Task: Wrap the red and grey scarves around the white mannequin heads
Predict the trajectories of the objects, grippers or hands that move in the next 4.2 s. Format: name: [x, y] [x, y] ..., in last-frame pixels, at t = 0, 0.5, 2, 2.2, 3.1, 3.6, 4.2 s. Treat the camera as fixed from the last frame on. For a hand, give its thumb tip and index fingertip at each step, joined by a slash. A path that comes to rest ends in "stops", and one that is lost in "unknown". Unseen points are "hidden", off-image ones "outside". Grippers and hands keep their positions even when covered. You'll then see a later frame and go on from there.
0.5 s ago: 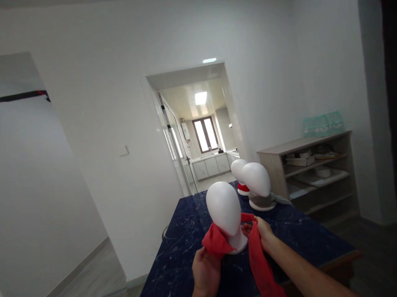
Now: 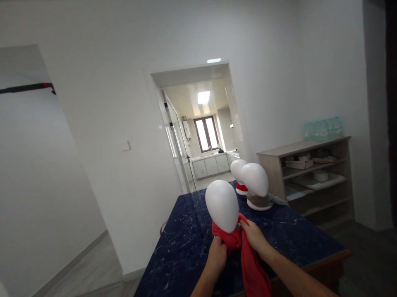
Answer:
red scarf: [232, 240] [229, 242] [236, 251] [237, 251] [229, 235] stops
right hand: [239, 220]/[238, 225] [236, 232]/[236, 229] [230, 242]/[229, 242] [240, 243]/[236, 237] [231, 240]/[232, 234] [241, 237]/[234, 231] [245, 238]/[238, 231]

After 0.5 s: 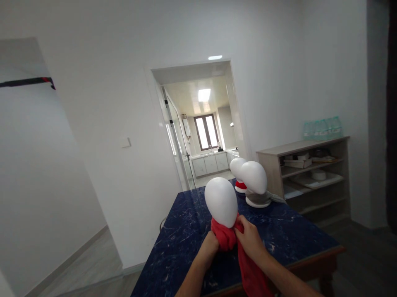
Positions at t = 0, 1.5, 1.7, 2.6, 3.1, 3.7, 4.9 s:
red scarf: [228, 238] [234, 246] [235, 246] [228, 231] [229, 233] [229, 233] [230, 236]
left hand: [230, 231]/[229, 220] [234, 240]/[235, 230] [233, 239]/[234, 235] [232, 236]/[234, 224] [226, 233]/[228, 230] [224, 228]/[226, 226] [240, 254]/[240, 237]
right hand: [235, 228]/[234, 225] [228, 237]/[228, 238] [238, 238]/[234, 233] [229, 236]/[231, 230] [239, 233]/[233, 227] [243, 234]/[236, 228] [238, 230]/[242, 237]

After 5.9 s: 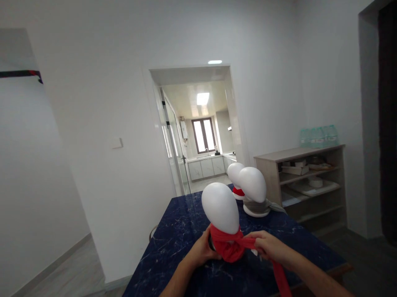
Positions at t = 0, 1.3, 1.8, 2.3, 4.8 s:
red scarf: [231, 245] [236, 243] [261, 240] [287, 236] [287, 236]
white mannequin head: [221, 213] [229, 215] [254, 212] [282, 208] [282, 208]
left hand: [223, 262]/[215, 220] [224, 265]/[220, 228] [223, 261]/[218, 227] [225, 263]/[222, 236] [224, 253]/[224, 240]
right hand: [257, 247]/[245, 246] [232, 239]/[237, 223] unknown

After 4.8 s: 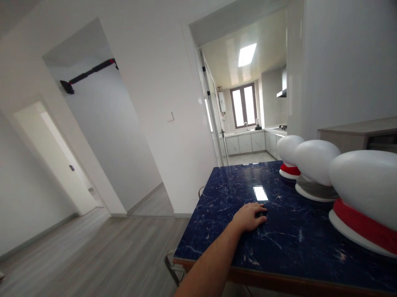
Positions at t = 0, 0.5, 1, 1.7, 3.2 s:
red scarf: [366, 229] [366, 229] [366, 229] hidden [252, 200]
white mannequin head: [367, 194] [367, 194] [367, 194] hidden [243, 177]
left hand: [268, 220]/[268, 210] [268, 220]/[268, 210] [265, 218]/[268, 209] [265, 217]/[267, 209] [252, 209]/[241, 190]

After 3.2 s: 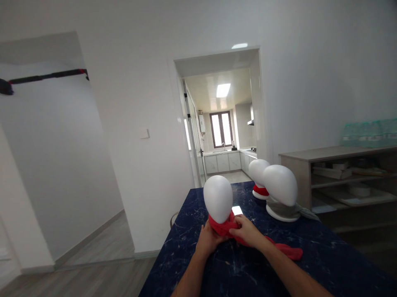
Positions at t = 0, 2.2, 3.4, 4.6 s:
red scarf: [228, 229] [257, 240] [324, 266] [268, 250]
white mannequin head: [219, 202] [187, 187] stops
left hand: [229, 238]/[218, 216] [191, 208]/[187, 201] [234, 259]/[235, 254] [221, 228]/[222, 232]
right hand: [231, 230]/[234, 230] [328, 259]/[331, 257] [326, 222]/[317, 207] [284, 209]/[285, 208]

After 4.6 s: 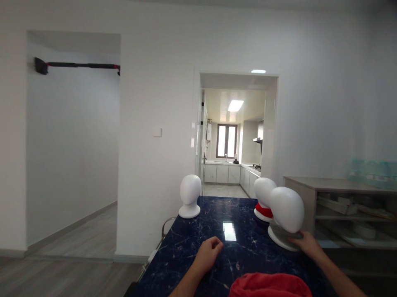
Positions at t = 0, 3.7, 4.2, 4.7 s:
white mannequin head: [287, 214] [228, 218] [228, 218] hidden
grey scarf: [285, 236] [244, 288] [255, 289] [259, 286]
right hand: [290, 236]/[291, 235] outside/[230, 281] unknown

